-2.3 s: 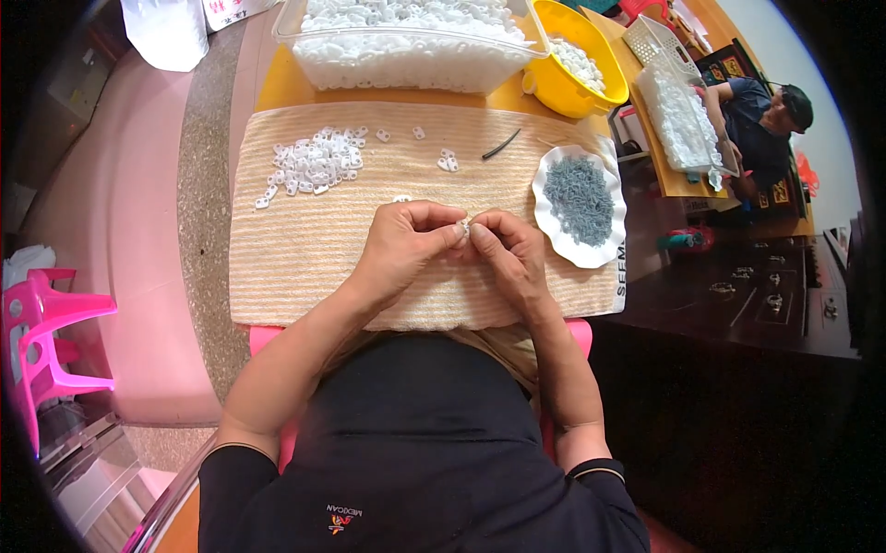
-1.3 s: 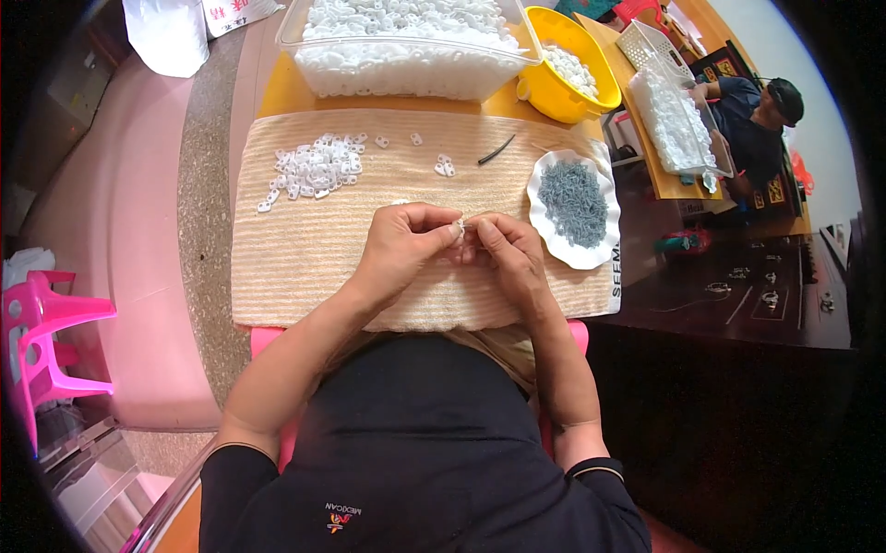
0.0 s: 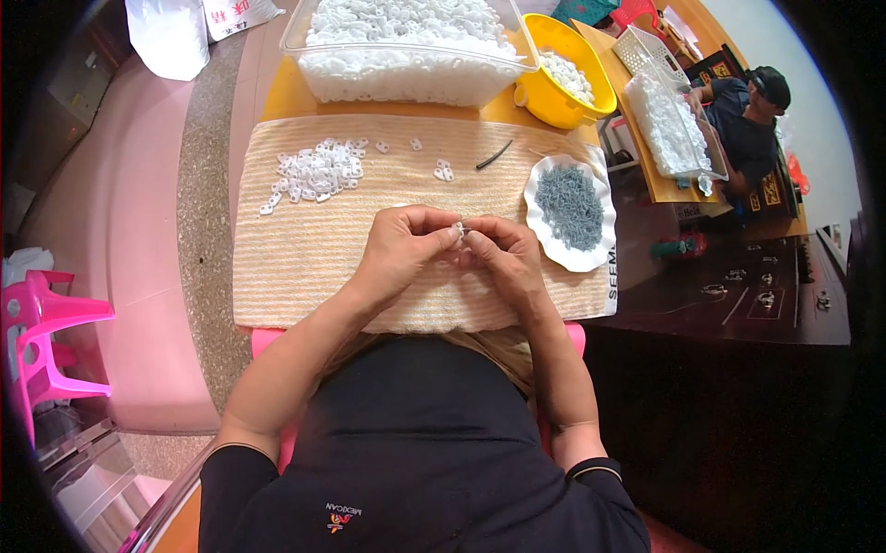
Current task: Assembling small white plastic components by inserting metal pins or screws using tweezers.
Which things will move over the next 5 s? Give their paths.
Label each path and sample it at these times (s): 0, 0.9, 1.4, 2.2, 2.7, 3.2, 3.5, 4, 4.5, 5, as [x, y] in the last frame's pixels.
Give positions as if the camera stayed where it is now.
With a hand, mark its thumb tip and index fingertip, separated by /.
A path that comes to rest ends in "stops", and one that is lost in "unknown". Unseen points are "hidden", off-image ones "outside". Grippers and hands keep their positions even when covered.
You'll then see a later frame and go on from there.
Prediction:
small flat white plastic insert: [458, 229] [377, 150] [384, 156] [409, 176] [417, 186] [436, 210] [442, 220] [443, 224] stops
white plastic two-hole housing: hidden [397, 210] hidden hidden [451, 221] [466, 207] [463, 211] [461, 214] stops
left hand: [454, 230]/[459, 223] [369, 157]/[371, 146] [379, 162]/[378, 151] [405, 180]/[405, 174] [412, 190]/[414, 183] [430, 211]/[431, 207] [439, 222]/[441, 217] [439, 225]/[440, 220] stops
right hand: [472, 235]/[460, 229] [413, 214]/[411, 204] [419, 227]/[411, 217] [455, 232]/[446, 218] [457, 230]/[455, 214] [469, 223]/[462, 204] [466, 230]/[460, 207] [466, 238]/[459, 214] [464, 238]/[459, 213] [461, 244]/[453, 219]

